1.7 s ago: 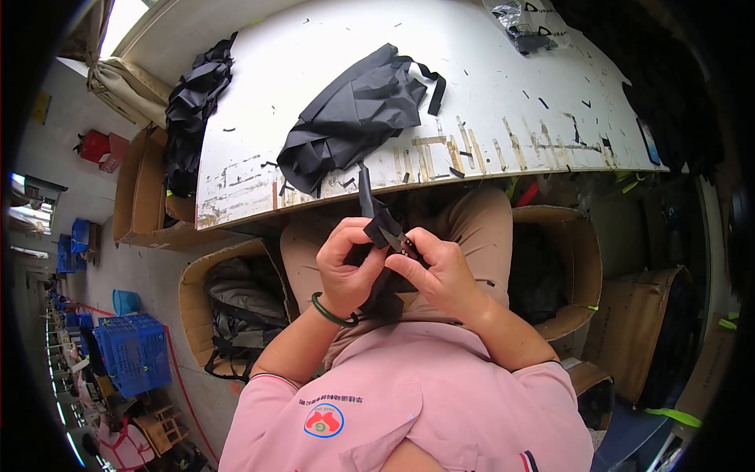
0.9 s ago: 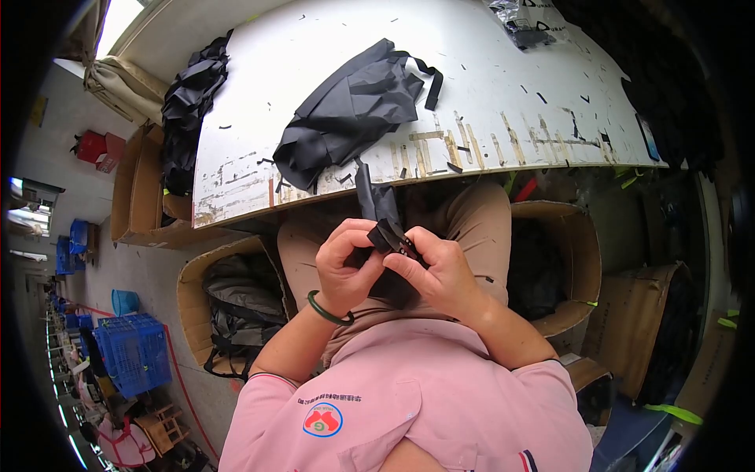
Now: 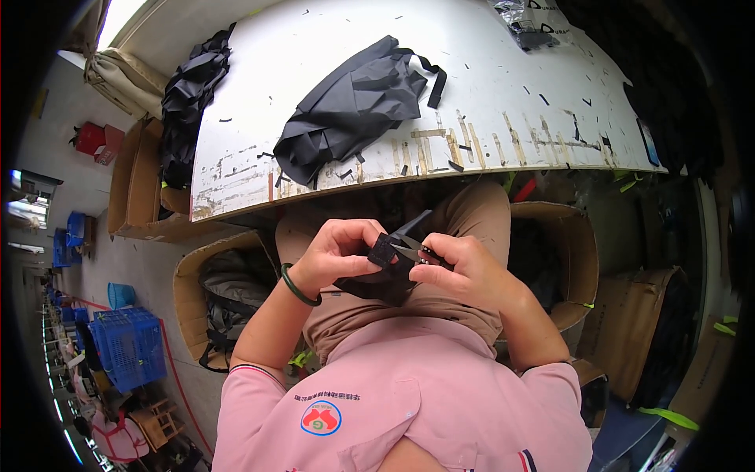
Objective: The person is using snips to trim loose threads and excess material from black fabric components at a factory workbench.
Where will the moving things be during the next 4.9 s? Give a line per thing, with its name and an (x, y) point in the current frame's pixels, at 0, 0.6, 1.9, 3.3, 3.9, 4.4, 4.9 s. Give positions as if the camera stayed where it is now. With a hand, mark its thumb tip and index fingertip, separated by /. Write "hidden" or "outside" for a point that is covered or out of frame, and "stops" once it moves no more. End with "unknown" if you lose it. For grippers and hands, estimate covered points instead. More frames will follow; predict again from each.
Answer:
metal thread snips: (419, 253) (414, 260) (412, 290) (428, 255) (426, 256) (427, 258) (436, 256)
black fabric panel with strap: (387, 264) (388, 269) (380, 304) (392, 262) stops
left hand: (378, 266)/(380, 259) (384, 272)/(387, 263) (371, 301)/(382, 298) (397, 253)/(400, 244) (400, 258)/(403, 251) stops
right hand: (415, 276)/(433, 268) (407, 281)/(428, 268) (416, 312)/(426, 290) (417, 279)/(437, 263) (418, 277)/(435, 265) (421, 278)/(439, 270) (428, 273)/(447, 265)

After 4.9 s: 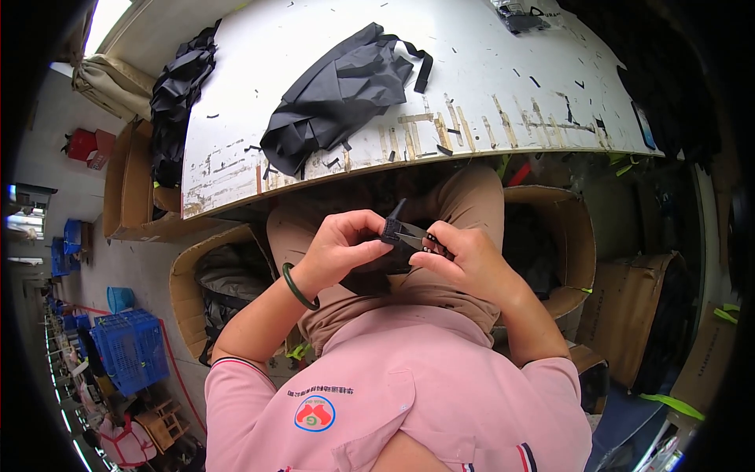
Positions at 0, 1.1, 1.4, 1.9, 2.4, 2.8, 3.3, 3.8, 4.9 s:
metal thread snips: (425, 242) (414, 244) (428, 225) (601, 269) (579, 257) (552, 225) (447, 149) (404, 167) (440, 176)
black fabric panel with strap: (385, 254) (384, 255) (394, 254) (501, 229) (530, 258) hidden hidden hidden hidden
black fabric panel with strap: (337, 96) (337, 96) (337, 96) (337, 96) (347, 76) outside (120, 40) (265, 256) (248, 221)
left hand: (388, 247)/(392, 237) (390, 247)/(392, 236) (406, 252)/(408, 240) (333, 116)/(326, 96) (321, 94)/(314, 88) outside (92, 93)/(113, 31) (257, 203)/(255, 177) (351, 237)/(352, 157)
right hand: (417, 259)/(437, 251) (407, 264)/(429, 250) (413, 245)/(425, 235) (590, 271)/(590, 277) (571, 258)/(575, 257) (540, 221)/(537, 226) (442, 146)/(416, 139) (377, 178)/(380, 176) (395, 198)/(408, 191)

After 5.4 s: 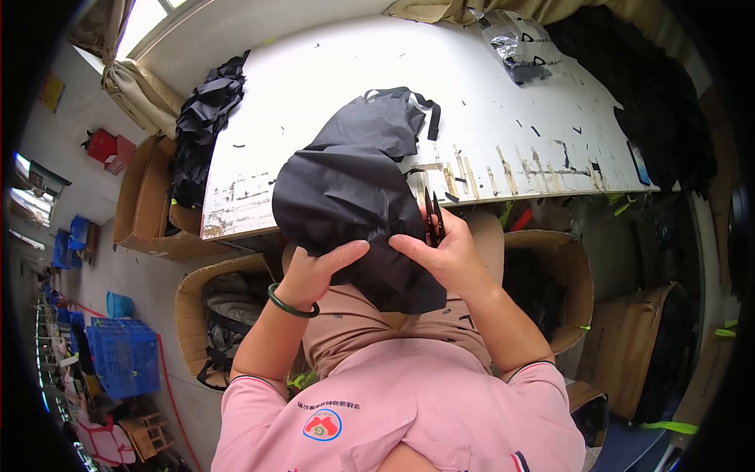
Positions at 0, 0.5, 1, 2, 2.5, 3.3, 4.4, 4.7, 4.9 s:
metal thread snips: (433, 217) (428, 218) (439, 238) (432, 249) (421, 230) (417, 235) (403, 265) stops
black fabric panel with strap: (356, 224) (346, 221) (361, 278) (378, 299) (386, 281) (399, 288) (402, 263) stops
left hand: (359, 246)/(358, 211) (277, 204)/(280, 191) (378, 259)/(367, 241) (402, 255)/(406, 237) (395, 266)/(394, 252) (390, 276)/(388, 268) (389, 263)/(385, 259) (392, 265)/(385, 262) (393, 270)/(386, 265)
right hand: (399, 236)/(405, 223) (398, 229)/(409, 236) (398, 247)/(411, 243) (392, 266)/(396, 255) (405, 245)/(405, 238) (402, 255)/(395, 256) (390, 283)/(411, 278) stops

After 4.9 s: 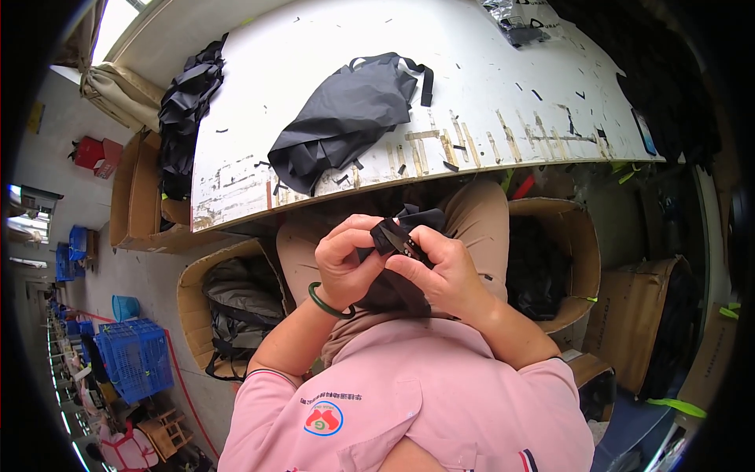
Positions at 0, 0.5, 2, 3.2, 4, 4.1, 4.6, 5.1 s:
metal thread snips: (406, 245) (416, 249) (423, 273) (414, 287) (421, 281) (423, 275) (424, 260) (421, 260)
black fabric panel with strap: (394, 257) (387, 279) (382, 308) (377, 322) (379, 320) (386, 311) (399, 274) (401, 279)
left hand: (390, 250)/(382, 246) (387, 261)/(383, 253) (368, 289)/(381, 282) (376, 305)/(386, 299) (381, 300)/(390, 294) (386, 290)/(392, 283) (398, 264)/(401, 255) (400, 267)/(403, 258)
right hand: (392, 262)/(407, 257) (408, 271)/(420, 269) (422, 299)/(442, 280) (414, 311)/(429, 288) (421, 305)/(436, 285) (422, 298)/(438, 280) (414, 284)/(437, 266) (411, 283)/(435, 265)

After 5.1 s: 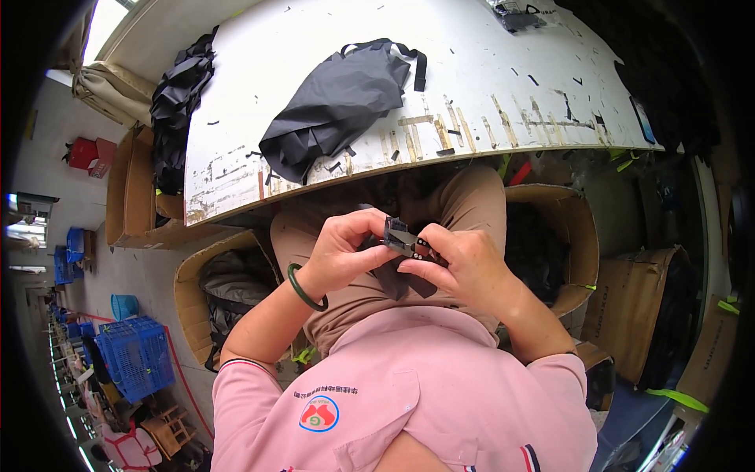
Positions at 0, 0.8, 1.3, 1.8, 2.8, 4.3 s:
metal thread snips: (415, 247) (443, 222) (592, 283) (571, 242) (385, 186) (437, 204)
black fabric panel with strap: (395, 267) (407, 272) (537, 209) hidden hidden hidden
black fabric panel with strap: (335, 106) (335, 106) (335, 106) (302, 55) (327, 256) (347, 236)
left hand: (394, 254)/(397, 245) (397, 257)/(403, 246) (332, 125)/(316, 93) (279, 36)/(275, 41) (409, 332)/(424, 320) (362, 239)/(338, 192)
right hand: (406, 271)/(430, 251) (421, 242)/(427, 231) (584, 282)/(587, 288) (562, 237)/(558, 240) (364, 228)/(339, 210) (395, 221)/(415, 213)

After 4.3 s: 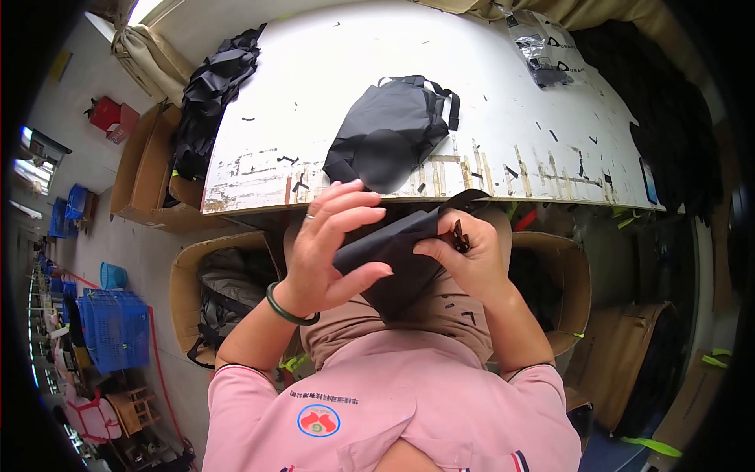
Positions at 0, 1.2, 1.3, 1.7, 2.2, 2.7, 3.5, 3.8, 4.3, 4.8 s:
metal thread snips: (459, 238) (437, 261) (426, 266) (449, 232) (444, 225) (432, 229) (421, 268) (414, 263) (418, 263) (424, 264)
black fabric panel with strap: (395, 254) (400, 295) (404, 303) (419, 268) (420, 265) (425, 286) (425, 244) (424, 248) (426, 252) (424, 259)
left hand: (391, 259)/(380, 213) (396, 259)/(410, 253) (422, 271)/(434, 259) (414, 266)/(413, 244) (398, 255)/(398, 247) (398, 278)/(396, 268) (394, 248)/(388, 242) (399, 257)/(396, 251) (402, 258)/(399, 252) (407, 269)/(404, 262)
right hand: (419, 249)/(438, 244) (405, 288)/(408, 277) (394, 290)/(395, 278) (421, 241)/(429, 226) (413, 244)/(415, 233) (416, 254)/(406, 248) (410, 287)/(421, 294) (401, 284)/(416, 285) (405, 283)/(417, 284) (409, 278)/(418, 283)

